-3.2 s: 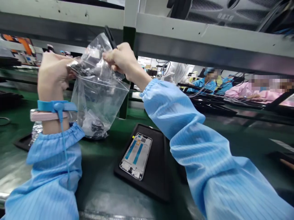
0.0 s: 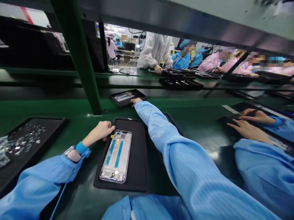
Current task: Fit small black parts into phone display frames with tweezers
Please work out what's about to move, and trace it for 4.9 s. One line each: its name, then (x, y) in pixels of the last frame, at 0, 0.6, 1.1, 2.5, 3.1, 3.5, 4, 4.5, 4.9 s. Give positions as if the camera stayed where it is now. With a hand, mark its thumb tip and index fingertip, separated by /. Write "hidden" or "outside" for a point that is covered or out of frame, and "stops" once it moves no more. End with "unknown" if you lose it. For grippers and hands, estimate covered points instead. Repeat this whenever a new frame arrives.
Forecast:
black tweezers: hidden hidden (156, 124) (170, 124) (144, 120) (142, 122) (139, 126) (132, 130) (129, 130)
black foam tray: hidden (131, 107) (132, 149) (143, 167) stops
phone display frame with blue strips: hidden (126, 105) (128, 148) (136, 168) stops
left hand: (115, 127)/(110, 130) (105, 112)/(106, 114) (115, 115)/(115, 112) (114, 114)/(116, 113) (135, 129)/(134, 131) (135, 132)/(132, 135) (132, 133)/(129, 136) (119, 134)/(119, 133) (120, 138)/(122, 136)

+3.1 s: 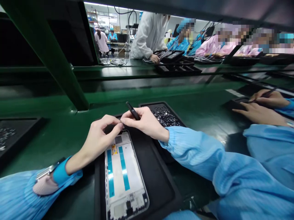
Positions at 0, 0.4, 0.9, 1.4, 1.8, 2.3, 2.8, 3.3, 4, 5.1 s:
black tweezers: (134, 112) (131, 116) (127, 120) (121, 126) (117, 127) (114, 131) (115, 129) (113, 137) (116, 122) (122, 117)
left hand: (123, 125)/(122, 127) (121, 129)/(119, 132) (117, 131)/(115, 135) (102, 133)/(105, 131) (106, 137)/(109, 135) (105, 137)/(110, 134) (105, 137)/(110, 134) (104, 139)/(112, 135) (106, 138)/(112, 139) (102, 137)/(110, 139)
right hand: (121, 121)/(121, 122) (123, 124)/(123, 126) (121, 128)/(120, 128) (117, 131)/(116, 132) (117, 134)/(119, 134) (116, 135)/(117, 135) (116, 134)/(118, 134) (114, 139)/(116, 136) (117, 133)/(117, 134) (109, 129)/(116, 125)

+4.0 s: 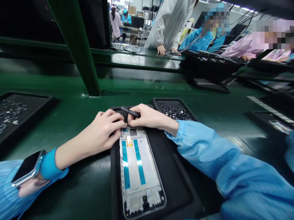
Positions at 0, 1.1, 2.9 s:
black tweezers: (131, 112) (141, 108) (158, 80)
black foam tray: (150, 166) (150, 166) (134, 137)
phone display frame with blue strips: (141, 169) (141, 169) (132, 138)
right hand: (131, 124)/(131, 125) (126, 119)/(132, 116) (156, 85)/(156, 85)

